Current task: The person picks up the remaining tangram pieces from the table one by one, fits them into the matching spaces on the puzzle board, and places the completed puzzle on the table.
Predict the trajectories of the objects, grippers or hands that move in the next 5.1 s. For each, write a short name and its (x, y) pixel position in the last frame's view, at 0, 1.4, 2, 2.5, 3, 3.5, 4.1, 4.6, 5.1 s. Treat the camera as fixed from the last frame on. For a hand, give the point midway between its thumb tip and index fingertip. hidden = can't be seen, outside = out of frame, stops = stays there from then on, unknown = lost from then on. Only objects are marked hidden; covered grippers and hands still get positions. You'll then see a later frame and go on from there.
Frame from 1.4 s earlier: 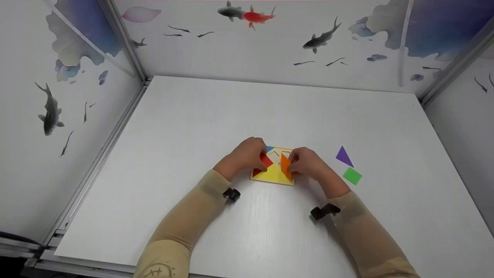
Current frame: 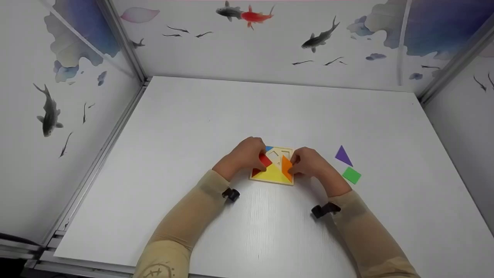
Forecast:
right hand: (293, 169) (291, 168) (292, 169) (292, 168) (294, 164) (297, 161) (298, 159) (302, 158) (305, 154)

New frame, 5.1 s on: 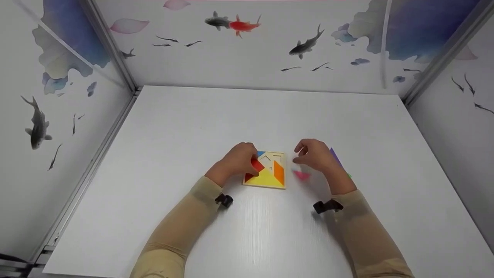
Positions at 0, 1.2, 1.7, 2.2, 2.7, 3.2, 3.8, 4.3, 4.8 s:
right hand: (297, 157) (307, 145) (319, 150) (333, 155) (338, 157) (338, 162) (338, 166) (338, 168) (338, 173)

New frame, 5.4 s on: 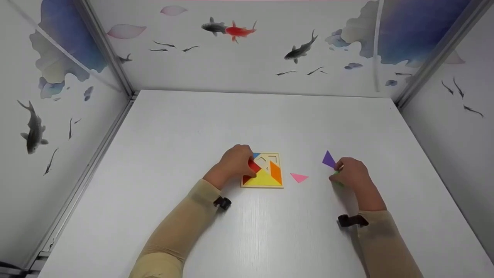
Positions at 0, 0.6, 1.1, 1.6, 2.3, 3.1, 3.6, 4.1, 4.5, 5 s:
green square tangram piece: (337, 178) (337, 181) (337, 180) (335, 181) (325, 178) (326, 169) (322, 163) (315, 157) (310, 157) (304, 156)
right hand: (335, 175) (334, 175) (335, 176) (335, 175) (328, 172) (329, 163) (326, 157) (319, 151) (316, 151) (311, 152)

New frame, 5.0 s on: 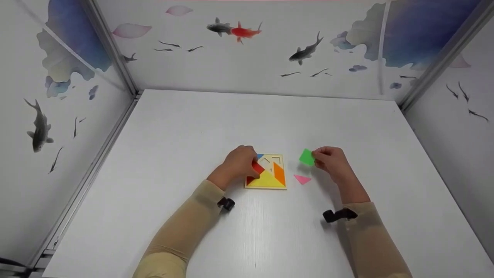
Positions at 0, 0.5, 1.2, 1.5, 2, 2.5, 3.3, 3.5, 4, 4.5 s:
green square tangram piece: (308, 158) (297, 155) (291, 152) (288, 149) (282, 152) (278, 155) (270, 159) (268, 159) (267, 160) (265, 161)
right hand: (315, 154) (306, 153) (301, 151) (299, 148) (292, 151) (288, 154) (280, 157) (279, 158) (277, 159) (275, 160)

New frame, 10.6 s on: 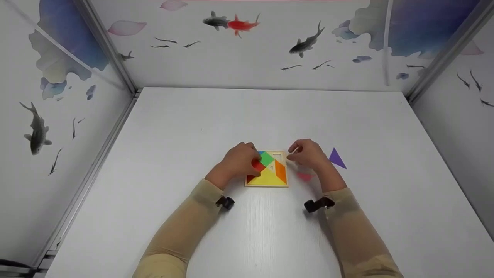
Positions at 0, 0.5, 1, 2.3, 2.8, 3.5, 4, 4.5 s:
pink triangle tangram piece: (305, 177) (305, 177) (305, 177) (302, 171) (300, 170) (296, 168) (293, 167) (289, 167)
right hand: (291, 156) (299, 167) (304, 174) (306, 169) (305, 166) (301, 161) (298, 161) (295, 162)

